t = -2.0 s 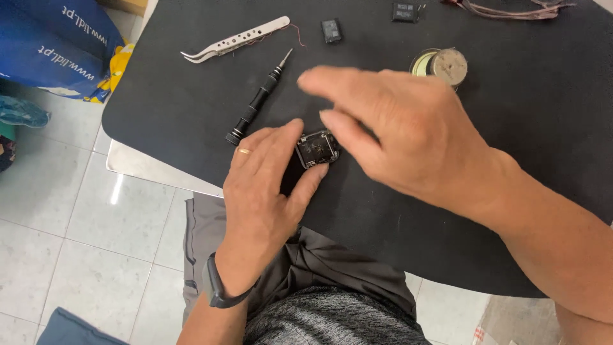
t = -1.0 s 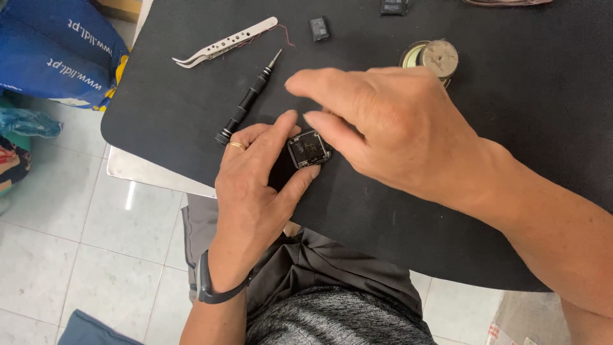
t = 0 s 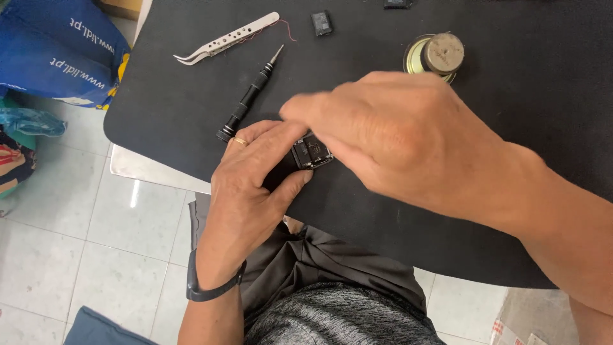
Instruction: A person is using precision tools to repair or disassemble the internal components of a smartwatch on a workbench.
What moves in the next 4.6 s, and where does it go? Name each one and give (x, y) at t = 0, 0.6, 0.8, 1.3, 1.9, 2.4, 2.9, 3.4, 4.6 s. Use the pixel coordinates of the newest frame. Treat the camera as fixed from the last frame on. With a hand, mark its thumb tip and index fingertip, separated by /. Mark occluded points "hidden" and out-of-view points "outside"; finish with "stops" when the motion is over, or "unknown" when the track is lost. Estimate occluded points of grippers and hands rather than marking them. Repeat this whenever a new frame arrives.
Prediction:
right hand: (323, 111)/(296, 114) (324, 121)/(294, 117) (325, 110)/(293, 111) (316, 107)/(305, 105) (320, 109)/(301, 98) (327, 100)/(305, 83) (326, 124)/(300, 111) (312, 110)/(304, 104) (326, 107)/(310, 85)

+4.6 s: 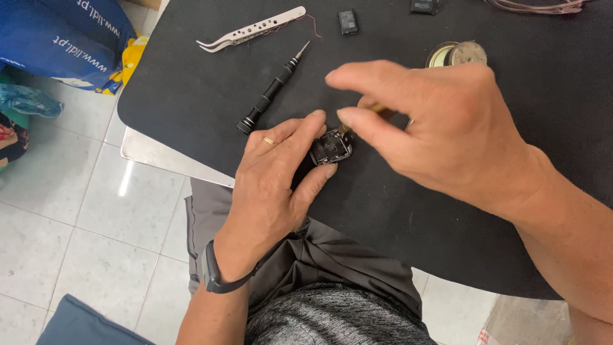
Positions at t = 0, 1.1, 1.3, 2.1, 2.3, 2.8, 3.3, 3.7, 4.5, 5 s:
gold precision screwdriver: (376, 111) (432, 171) (412, 176) (410, 168) (411, 170) (417, 168) (414, 168) (413, 171) (408, 170) (416, 173)
left hand: (331, 164)/(317, 118) (324, 163)/(335, 131) (320, 165)/(333, 132) (319, 167)/(335, 137) (319, 164)/(337, 140) (315, 160)/(334, 142) (316, 160)/(335, 140) (321, 162)/(336, 140) (327, 167)/(339, 134) (324, 166)/(339, 141)
right hand: (351, 104)/(339, 81) (436, 154)/(425, 156) (398, 170)/(401, 171) (381, 160)/(395, 138) (388, 158)/(397, 144) (392, 151)/(402, 134) (393, 152)/(404, 143) (384, 159)/(395, 143) (378, 160)/(392, 147) (400, 150)/(400, 153)

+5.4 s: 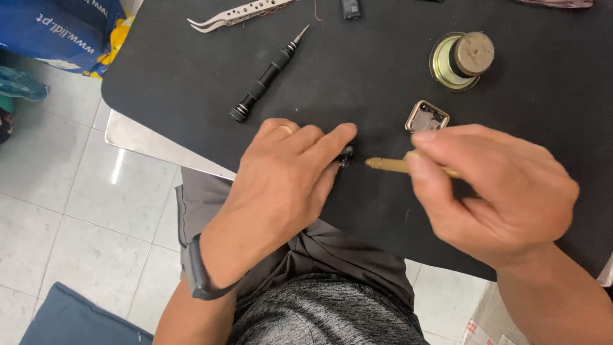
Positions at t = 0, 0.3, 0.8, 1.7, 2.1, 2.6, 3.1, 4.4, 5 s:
open black smartwatch body: (343, 156) (330, 127) (322, 120) (317, 118) (318, 117) (320, 114) (332, 149) (338, 157) (337, 162)
gold precision screwdriver: (431, 170) (455, 157) (447, 156) (436, 154) (437, 153) (435, 152) (441, 157) (369, 164) (360, 162)
left hand: (332, 155)/(350, 130) (314, 125)/(311, 91) (306, 129)/(299, 86) (302, 129)/(295, 85) (300, 126)/(295, 85) (300, 120)/(299, 83) (335, 152)/(332, 119) (336, 163)/(345, 127) (333, 169)/(344, 134)
right hand: (426, 140)/(426, 144) (503, 126)/(482, 131) (431, 120)/(422, 118) (407, 142)/(415, 113) (409, 140)/(416, 111) (408, 142)/(412, 110) (409, 139)/(416, 117) (386, 142)/(378, 138) (369, 142)/(319, 126)

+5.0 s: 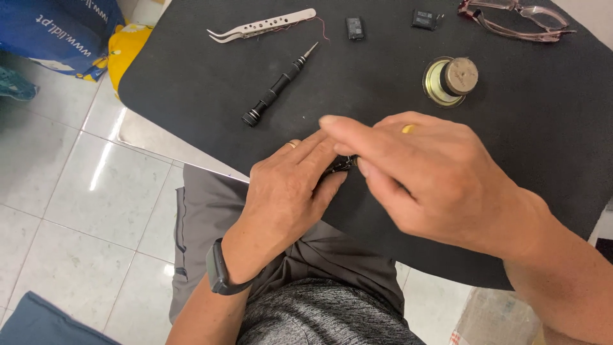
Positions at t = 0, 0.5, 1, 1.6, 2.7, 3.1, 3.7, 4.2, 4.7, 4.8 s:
open black smartwatch body: (341, 163) (345, 157) (344, 158) (342, 159) (343, 162) (351, 148) hidden hidden (342, 163) (345, 158)
left hand: (336, 170)/(349, 137) (336, 167)/(349, 131) (337, 168)/(350, 130) (337, 166)/(349, 133) (334, 166)/(352, 135) (342, 161)/(350, 134) (340, 155)/(352, 142) (340, 159)/(348, 136) stops
right hand: (376, 142)/(336, 124) (384, 134)/(353, 124) (373, 139)/(368, 137) (367, 141)/(363, 138) (379, 146)/(355, 138) (378, 148)/(352, 152) (368, 148)/(351, 149) (371, 155)/(349, 161) (361, 147)/(354, 141) (372, 144)/(361, 132)

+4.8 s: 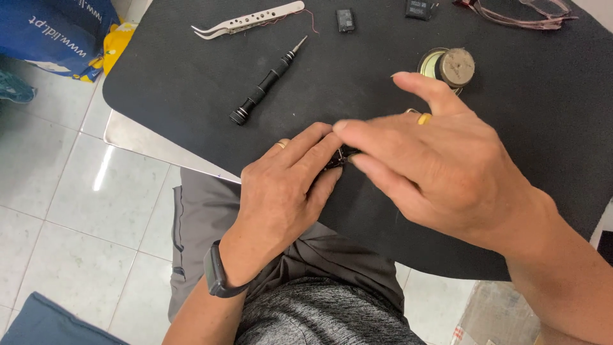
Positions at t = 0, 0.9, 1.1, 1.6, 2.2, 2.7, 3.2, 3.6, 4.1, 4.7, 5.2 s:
open black smartwatch body: (337, 157) (336, 159) (336, 160) (327, 167) (335, 161) (337, 159) (337, 158) (337, 158) (337, 157) (335, 160) (331, 157)
left hand: (331, 162)/(341, 135) (336, 156)/(342, 138) (331, 159)/(340, 136) (334, 160)/(339, 124) (331, 163)/(340, 132) (333, 162)/(342, 135) (332, 160)/(339, 138) (332, 160)/(340, 137) (333, 164)/(342, 130) (335, 165)/(332, 134) (335, 167)/(328, 137)
right hand: (361, 143)/(349, 130) (356, 154)/(340, 150) (355, 149)/(349, 141) (375, 157)/(341, 153) (354, 148)/(345, 136) (363, 141)/(351, 136) (366, 161)/(337, 162) (360, 157)/(342, 154) (354, 143)/(361, 139) (364, 143)/(355, 141) (356, 143)/(362, 134)

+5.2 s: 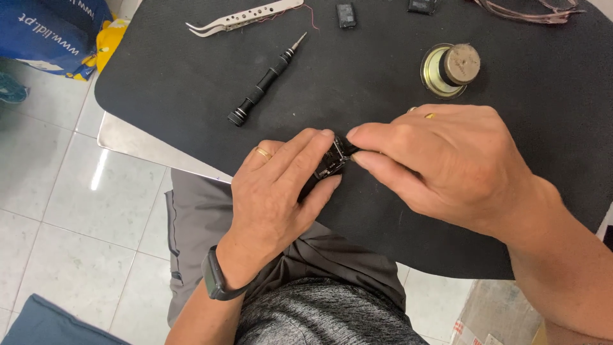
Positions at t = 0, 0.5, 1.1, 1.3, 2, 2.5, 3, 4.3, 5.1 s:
gold precision screwdriver: (353, 157) (353, 158) hidden hidden hidden (369, 156) (351, 156) hidden hidden
left hand: (336, 168)/(328, 138) (334, 167)/(325, 139) (333, 168)/(318, 140) (334, 167)/(321, 144) (334, 168)/(324, 146) (334, 168)/(324, 148) (335, 168)/(323, 148) (333, 170)/(328, 149) (341, 155)/(331, 137)
right hand: (357, 145)/(363, 135) (363, 139)/(359, 140) (361, 141)/(358, 139) (357, 141)/(363, 136) (379, 150)/(353, 145) (363, 148)/(352, 134) (356, 140)/(366, 136) (374, 160)/(339, 166) (394, 132)/(346, 123)

